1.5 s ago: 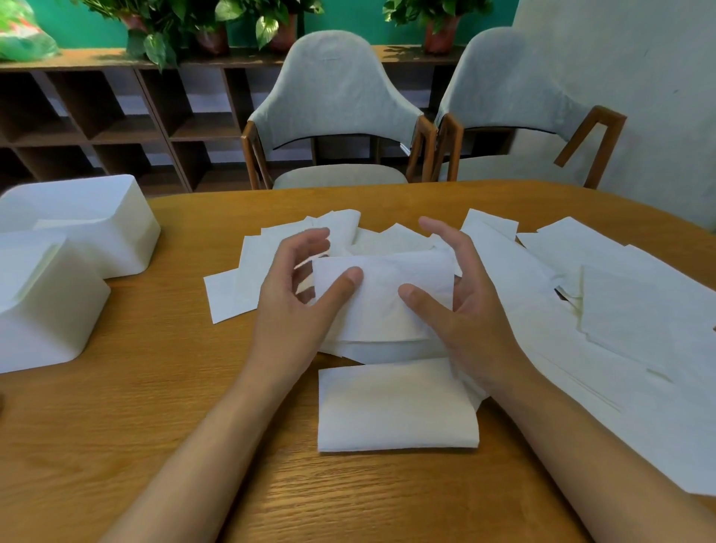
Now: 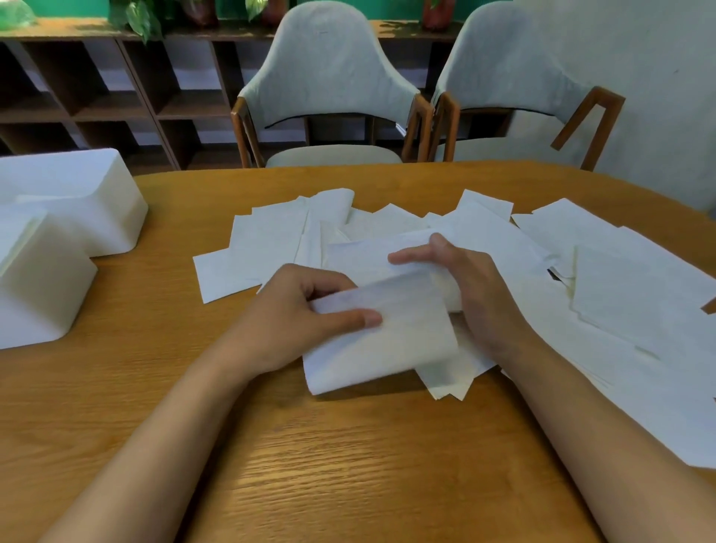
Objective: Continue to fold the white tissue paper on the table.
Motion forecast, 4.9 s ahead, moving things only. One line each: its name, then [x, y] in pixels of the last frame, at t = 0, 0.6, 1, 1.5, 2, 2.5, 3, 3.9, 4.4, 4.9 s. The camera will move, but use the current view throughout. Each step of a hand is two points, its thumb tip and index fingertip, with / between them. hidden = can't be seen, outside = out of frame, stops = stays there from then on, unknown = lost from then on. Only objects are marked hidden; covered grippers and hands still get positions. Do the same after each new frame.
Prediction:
stack of folded white tissues: [380, 260] [420, 292] [426, 302] [424, 309] [407, 304] [406, 306] [393, 234] [380, 290] [380, 290] [373, 301]
white tissue: [380, 334] [371, 284] [368, 280] [371, 287] [390, 275] [392, 270] [378, 303] [372, 304] [373, 298] [366, 308]
left hand: [376, 314]/[370, 316] [358, 282]/[349, 259] [342, 265]/[341, 269] [345, 272]/[339, 266] [375, 310]/[377, 279] [356, 293]/[373, 277] [341, 267]/[352, 255] [350, 269]/[353, 252] [346, 271]/[348, 254] [350, 265]/[347, 263]
right hand: [427, 236]/[392, 258] [406, 259]/[403, 261] [406, 262]/[397, 262] [403, 262]/[399, 262] [414, 253]/[408, 267] [414, 257]/[408, 272] [408, 257]/[395, 250] [394, 284]/[382, 254] [394, 268]/[411, 205] [386, 291]/[375, 252]

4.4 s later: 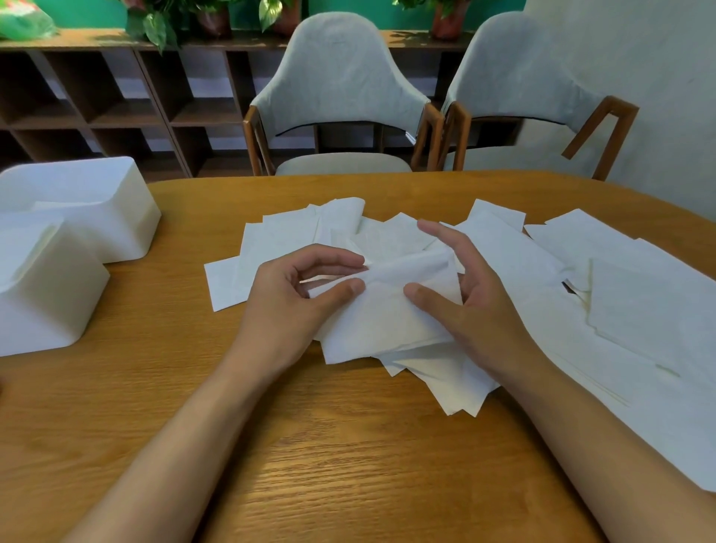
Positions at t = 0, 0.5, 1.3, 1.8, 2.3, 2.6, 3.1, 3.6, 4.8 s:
stack of folded white tissues: [392, 302] [385, 313] [408, 279] [432, 265] [431, 268] [431, 264] [434, 244] [420, 247] [421, 233]
white tissue: hidden hidden [378, 341] [397, 334] [408, 334] [409, 333] [378, 314] [379, 298] [403, 309]
left hand: [358, 282]/[359, 265] [362, 276]/[359, 274] [345, 260]/[340, 240] [412, 360]/[409, 332] [364, 327]/[390, 311] [363, 326]/[388, 305] [371, 303]/[350, 261] [340, 266]/[348, 254] [362, 270]/[362, 267]
right hand: [406, 280]/[425, 217] [399, 304]/[388, 264] [431, 270]/[420, 252] [455, 257]/[443, 241] [452, 261]/[438, 246] [454, 258]/[439, 242] [448, 245]/[438, 227] [424, 266]/[417, 265] [454, 242]/[421, 236]

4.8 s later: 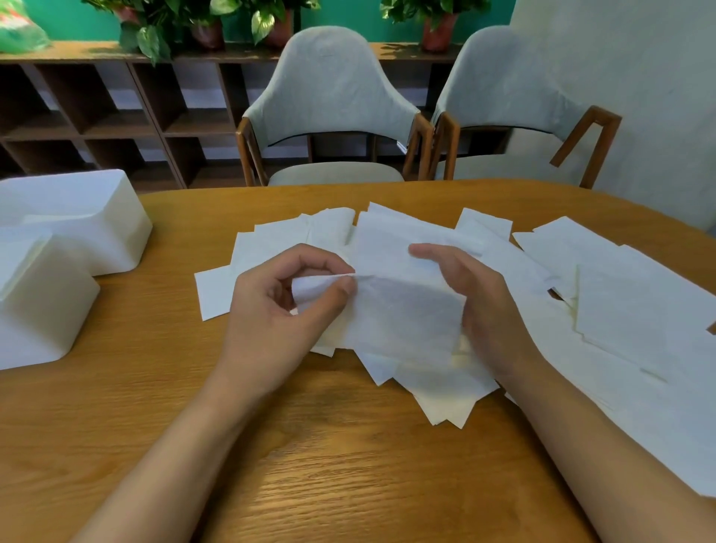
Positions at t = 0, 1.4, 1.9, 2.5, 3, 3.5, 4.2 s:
stack of folded white tissues: [408, 244] [375, 305] [416, 278] [409, 284] [407, 285] [410, 279] [404, 278]
white tissue: [392, 319] [375, 305] hidden hidden hidden hidden hidden
white tissue: hidden [383, 357] [383, 357] [394, 348] [392, 347] [384, 350] [359, 352]
left hand: [351, 281]/[350, 278] [350, 285]/[323, 234] [407, 370]/[392, 326] [404, 364]/[396, 352] [398, 359]/[388, 361] [350, 311]/[358, 305] [339, 322]/[341, 317]
right hand: [440, 253]/[409, 246] [400, 293]/[389, 264] [445, 265]/[431, 246] [430, 271]/[418, 253] [429, 272]/[416, 254] [434, 267]/[421, 253] [432, 268]/[412, 255]

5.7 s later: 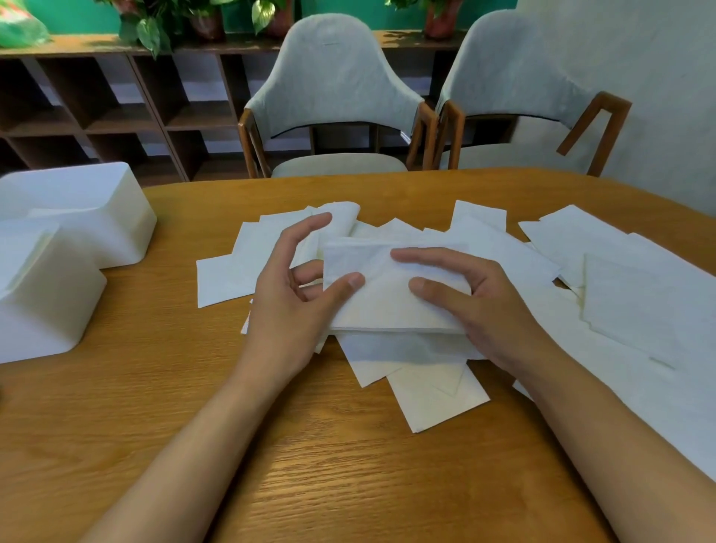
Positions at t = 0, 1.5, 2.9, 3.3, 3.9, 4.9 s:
stack of folded white tissues: [394, 287] [409, 273] [387, 300] [386, 302] [392, 289] [455, 258]
white tissue: hidden [360, 321] [380, 315] [378, 315] [392, 289] hidden
left hand: [359, 275]/[326, 216] [342, 294]/[353, 294] [365, 294]/[363, 279] [371, 296]/[362, 275] [353, 273]/[339, 233] [432, 344]/[414, 295]
right hand: [411, 276]/[398, 255] [434, 262]/[422, 243] [396, 305]/[386, 252] [395, 283]/[403, 223] [410, 264]/[440, 201] [483, 254]/[468, 231]

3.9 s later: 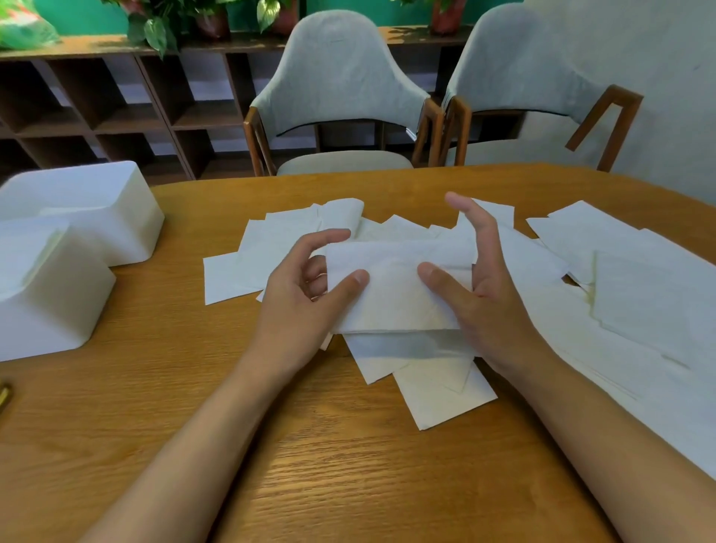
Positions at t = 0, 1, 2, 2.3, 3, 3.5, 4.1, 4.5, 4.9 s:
stack of folded white tissues: [398, 287] [462, 255] [451, 258] [453, 252] [456, 286] [433, 306] [432, 297] [423, 285] [448, 260]
white tissue: hidden [428, 324] [439, 313] [447, 304] [421, 286] [427, 306] [432, 297] [424, 285] hidden
left hand: [359, 270]/[345, 230] [438, 342]/[420, 292] [422, 319]/[423, 309] [420, 293]/[423, 283] [407, 283]/[396, 249] [407, 299]/[405, 273] [400, 285]/[391, 252] [387, 273]/[369, 232] [452, 347]/[443, 293]
right hand: [416, 261]/[447, 198] [490, 251]/[475, 228] [474, 254]/[464, 233] [494, 253]/[454, 239] [462, 268]/[457, 254] [442, 286]/[459, 211] [443, 277]/[468, 211] [444, 282]/[440, 233] [474, 259]/[460, 235]

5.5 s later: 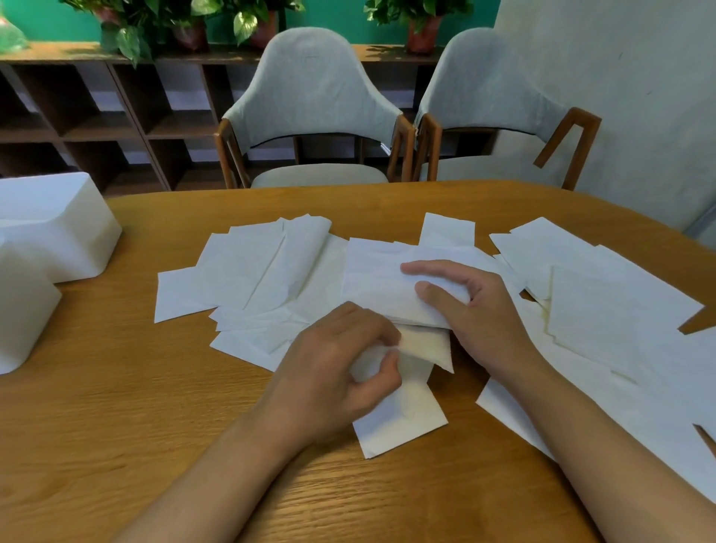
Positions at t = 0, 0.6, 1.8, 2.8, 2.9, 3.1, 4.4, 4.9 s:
stack of folded white tissues: [401, 283] [427, 268] [381, 313] [386, 296] [384, 298] [381, 300] [393, 291] [376, 314]
white tissue: [420, 344] [375, 292] [378, 313] hidden hidden hidden hidden hidden
white tissue: [401, 420] [401, 420] [401, 420] [401, 420] [416, 423] [409, 428] [367, 323] [373, 314]
left hand: [397, 350]/[397, 342] [321, 279]/[329, 301] [348, 288]/[312, 254] [415, 393]/[440, 379] [424, 402]/[453, 390] [433, 410]/[448, 407] [338, 286]/[326, 267] [341, 287]/[311, 259]
right hand: [420, 280]/[403, 266] [405, 292]/[406, 284] [401, 286]/[420, 221] [407, 290]/[395, 270] [405, 292]/[391, 272] [402, 296]/[388, 275] [404, 289]/[393, 277] [389, 296]/[416, 222]

